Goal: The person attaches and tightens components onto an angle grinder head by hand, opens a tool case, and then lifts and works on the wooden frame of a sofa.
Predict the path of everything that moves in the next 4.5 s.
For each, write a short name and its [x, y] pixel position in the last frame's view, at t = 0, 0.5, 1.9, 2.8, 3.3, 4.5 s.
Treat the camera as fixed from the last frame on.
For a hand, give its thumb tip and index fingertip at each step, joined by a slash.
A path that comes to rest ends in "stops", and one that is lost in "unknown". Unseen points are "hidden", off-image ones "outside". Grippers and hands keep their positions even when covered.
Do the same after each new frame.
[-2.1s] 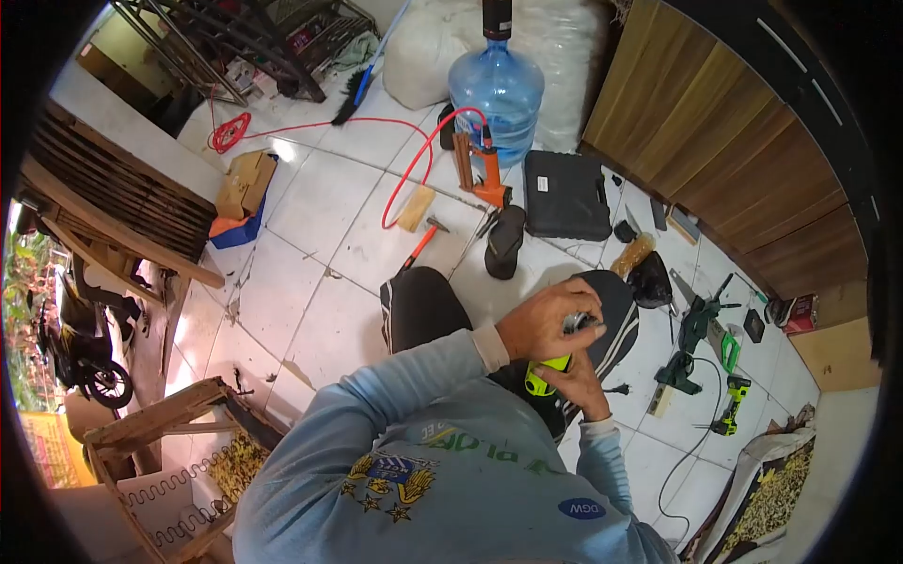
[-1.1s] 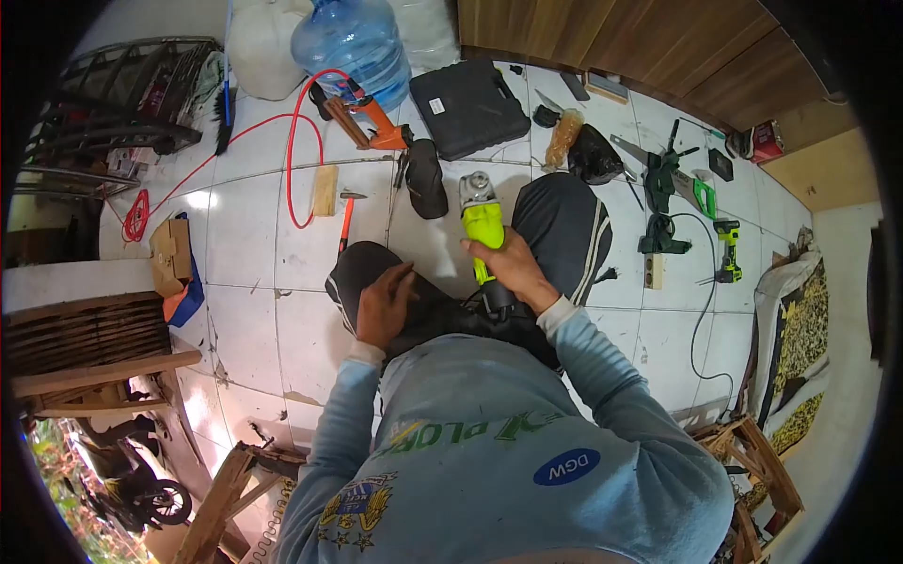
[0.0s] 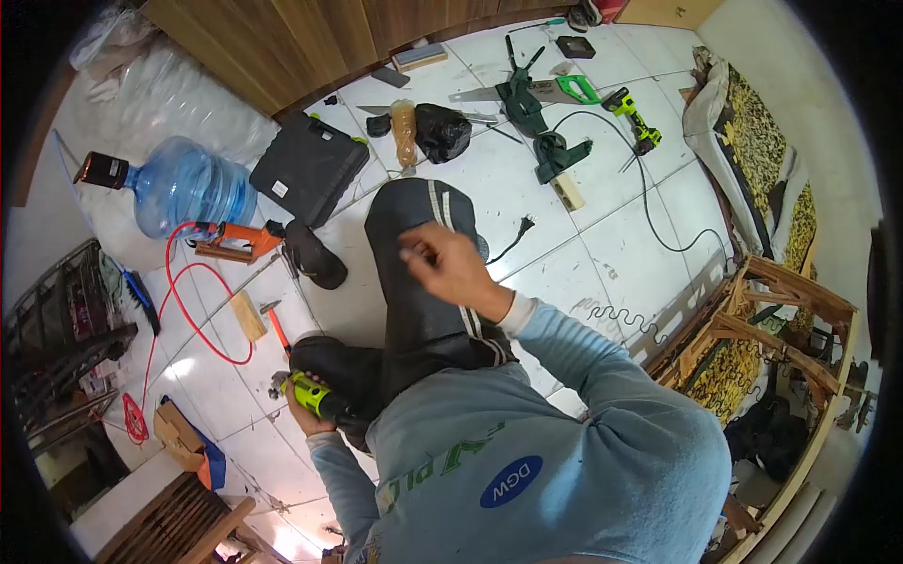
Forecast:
lime green angle grinder: [316, 399] [322, 381] [305, 357] [297, 354] [304, 357] [297, 362]
black plastic tool case: [309, 169] [309, 169] [304, 166] [310, 173] [277, 170] [301, 188]
left hand: [286, 381]/[300, 371] [303, 361]/[310, 359] [286, 342]/[297, 340] [288, 341]/[296, 340] [291, 344]/[298, 342] [282, 349]/[293, 346]
right hand: [407, 259]/[404, 241] [462, 250]/[456, 235] [356, 139]/[354, 137] [341, 147]/[356, 139] [227, 223]/[232, 210] [311, 214]/[302, 197]

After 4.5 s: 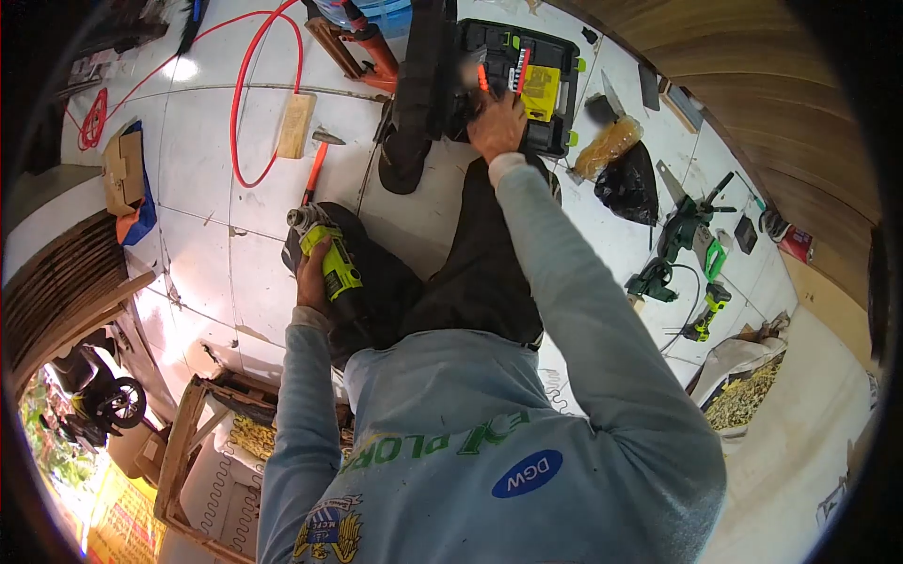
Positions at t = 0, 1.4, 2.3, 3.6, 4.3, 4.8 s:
lime green angle grinder: [329, 262] [328, 262] [338, 253] [320, 282] stops
left hand: [324, 239]/[334, 234] [322, 240]/[334, 234] [330, 240]/[332, 232] [304, 269]/[310, 254] stops
right hand: [474, 121]/[483, 94] [461, 141]/[452, 113] [518, 149]/[545, 129] [488, 208]/[527, 178] stops

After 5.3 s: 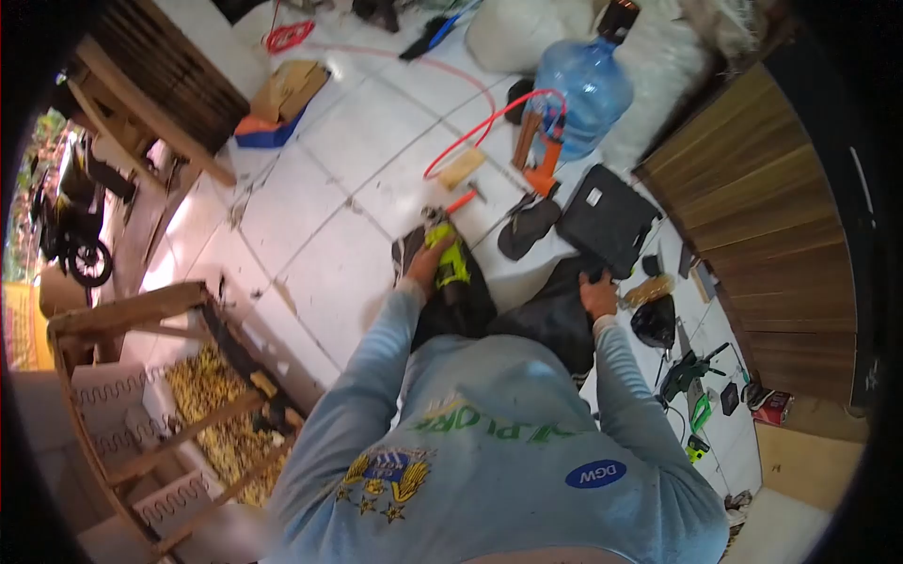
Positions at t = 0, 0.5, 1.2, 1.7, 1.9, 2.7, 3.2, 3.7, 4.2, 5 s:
lime green angle grinder: [447, 257] [447, 259] [448, 258] [449, 255] [460, 253] [464, 268] [459, 270] [468, 265] stops
left hand: [450, 239]/[454, 239] [449, 236]/[455, 237] [450, 235]/[458, 240] [452, 237]/[449, 234] [468, 242]/[437, 247] [266, 381]/[243, 407] [311, 375]/[284, 386] [347, 383]/[313, 391] [362, 410]/[332, 428] [324, 459]/[339, 441]
right hand: [582, 274]/[608, 270] [581, 274]/[607, 268] [582, 273]/[607, 268] [580, 273]/[603, 266] [524, 267]/[533, 254] [457, 273]/[465, 277] [453, 279]/[462, 284] [462, 275]/[475, 278] stops

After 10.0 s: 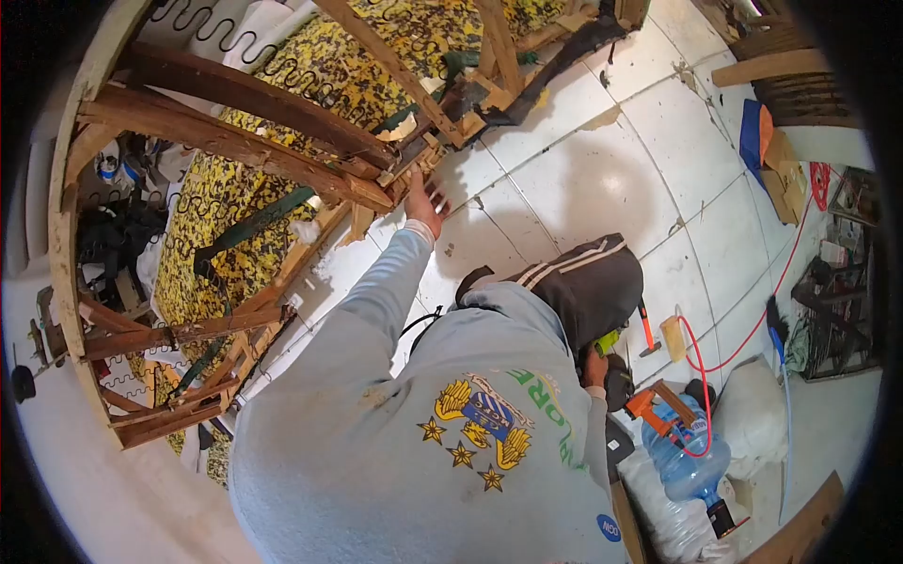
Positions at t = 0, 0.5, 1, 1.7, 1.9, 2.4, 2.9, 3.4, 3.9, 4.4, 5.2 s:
lime green angle grinder: [605, 344] [622, 327] [614, 330] [575, 364] [575, 364] hidden hidden hidden hidden hidden hidden
wooden sofa frame with springs: [243, 134] [243, 134] [257, 129] [243, 136] [238, 150] [254, 153] [308, 141] [336, 129] [304, 137] stops
left hand: [413, 168]/[430, 175] [423, 132]/[399, 45] unknown
right hand: [588, 342]/[591, 345] [607, 323]/[605, 326] [591, 331]/[591, 333] [638, 229]/[663, 228] outside unknown

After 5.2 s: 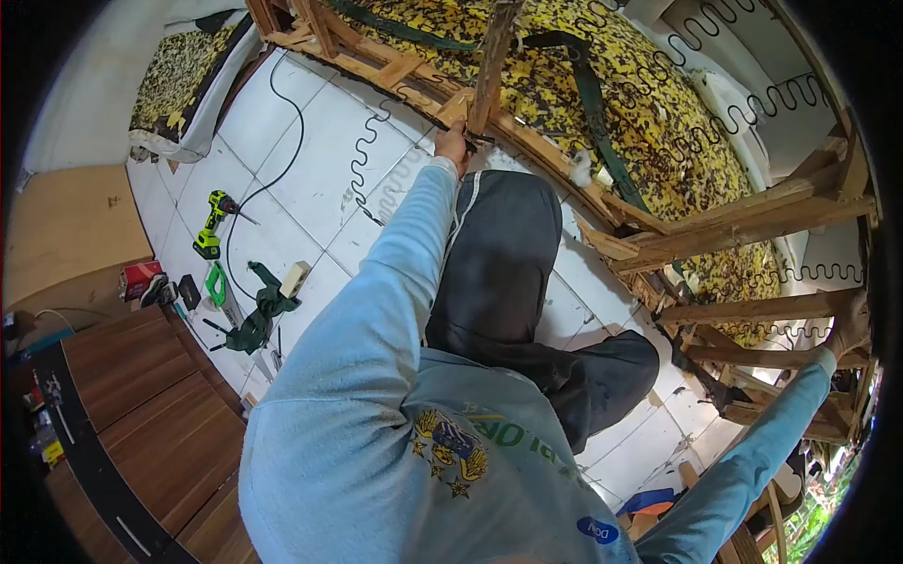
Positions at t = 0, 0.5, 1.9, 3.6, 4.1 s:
wooden sofa frame with springs: [691, 204] [690, 198] [689, 233] hidden [737, 221]

